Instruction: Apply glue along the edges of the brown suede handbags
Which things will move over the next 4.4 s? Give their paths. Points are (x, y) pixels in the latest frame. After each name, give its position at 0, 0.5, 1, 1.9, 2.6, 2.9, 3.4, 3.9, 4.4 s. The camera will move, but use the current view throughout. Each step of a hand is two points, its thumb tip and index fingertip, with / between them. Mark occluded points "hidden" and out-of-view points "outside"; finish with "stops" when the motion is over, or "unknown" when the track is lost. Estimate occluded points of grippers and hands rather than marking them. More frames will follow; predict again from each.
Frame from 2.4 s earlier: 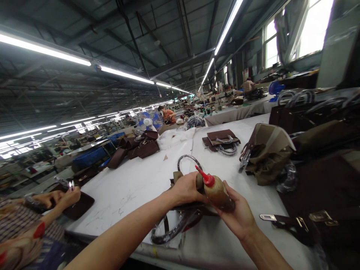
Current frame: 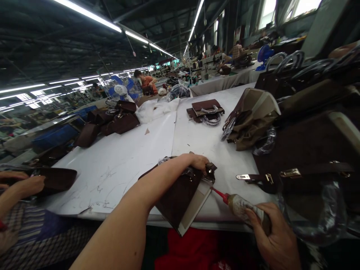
glue squeeze bottle with red nozzle: (246, 210) (241, 210) (240, 207) (233, 223) (233, 216) (232, 221) (235, 225) (233, 224) (223, 243)
right hand: (250, 209)/(253, 209) (245, 210)/(247, 211) (243, 206)/(245, 208) (237, 217)/(238, 219) (237, 214)/(239, 216) (238, 221)/(238, 222) (237, 224)/(237, 223) (235, 230)/(234, 227) (230, 242)/(227, 238)

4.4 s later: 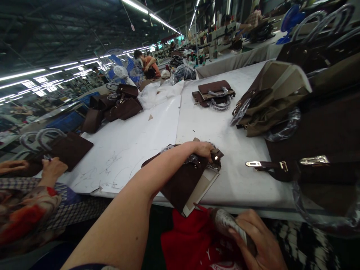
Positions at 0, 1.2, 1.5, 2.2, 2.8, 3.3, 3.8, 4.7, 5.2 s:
brown suede handbag with plastic-wrapped handles: (183, 181) (184, 180) (184, 180) (185, 180) (174, 165) (177, 162) (178, 164) stops
glue squeeze bottle with red nozzle: (229, 226) (227, 231) (221, 235) (225, 229) (228, 206) (234, 185) (234, 183) (236, 182) (236, 191)
left hand: (210, 162)/(214, 161) (210, 163)/(214, 161) (210, 163)/(215, 161) (210, 162)/(214, 161) (192, 141)/(201, 139) (182, 146)/(181, 145) (185, 145)/(185, 145) (182, 148)/(183, 148) (181, 149)/(182, 150)
right hand: (237, 225)/(234, 222) (234, 231)/(230, 227) (229, 235)/(225, 233) (228, 230)/(227, 229) (232, 203)/(233, 207) (236, 181)/(239, 184) (239, 178)/(244, 184) (240, 176)/(245, 182) (238, 183)/(244, 190)

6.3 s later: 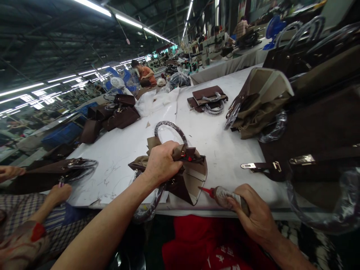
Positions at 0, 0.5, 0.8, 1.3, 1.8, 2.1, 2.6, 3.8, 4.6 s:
brown suede handbag with plastic-wrapped handles: (175, 173) (175, 173) (175, 174) (172, 177) (170, 183) (169, 183) (171, 183) (172, 191) (170, 192)
left hand: (177, 156)/(177, 156) (177, 157)/(178, 157) (177, 158)/(177, 159) (173, 162)/(174, 164) (168, 170)/(168, 172) (166, 172)/(166, 174) (167, 175)/(166, 177) (163, 195)/(159, 207) (161, 209)/(152, 227)
right hand: (232, 195)/(234, 199) (232, 197)/(234, 202) (233, 197)/(235, 203) (234, 197)/(236, 201) (230, 198)/(234, 205) (231, 196)/(234, 201) (232, 203)/(233, 206) (236, 195)/(238, 199) (234, 193)/(238, 200)

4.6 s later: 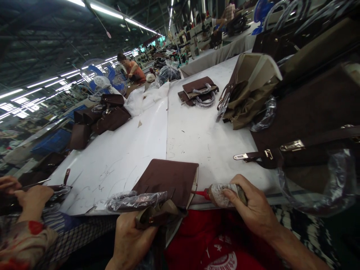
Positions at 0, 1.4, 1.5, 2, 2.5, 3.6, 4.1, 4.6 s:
glue squeeze bottle with red nozzle: (224, 195) (225, 197) (225, 206) (229, 192) (225, 195) (224, 197) (224, 211) (223, 227)
left hand: (154, 211)/(146, 230) (157, 213)/(149, 226) (157, 213)/(148, 229) (157, 213)/(151, 224) (159, 213)/(152, 225) (155, 215)/(150, 213) (159, 210)/(157, 204) (165, 207)/(163, 203)
right hand: (227, 186)/(231, 193) (227, 192)/(232, 198) (225, 193)/(229, 201) (230, 185)/(233, 191) (226, 186)/(231, 194) (226, 190)/(233, 199) (225, 198)/(231, 208) (223, 208)/(228, 217)

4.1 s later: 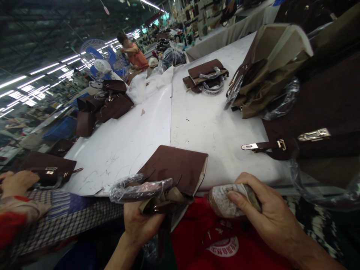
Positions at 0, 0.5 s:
glue squeeze bottle with red nozzle: (231, 200) (230, 216)
right hand: (232, 188)/(239, 197) (231, 198)/(235, 207)

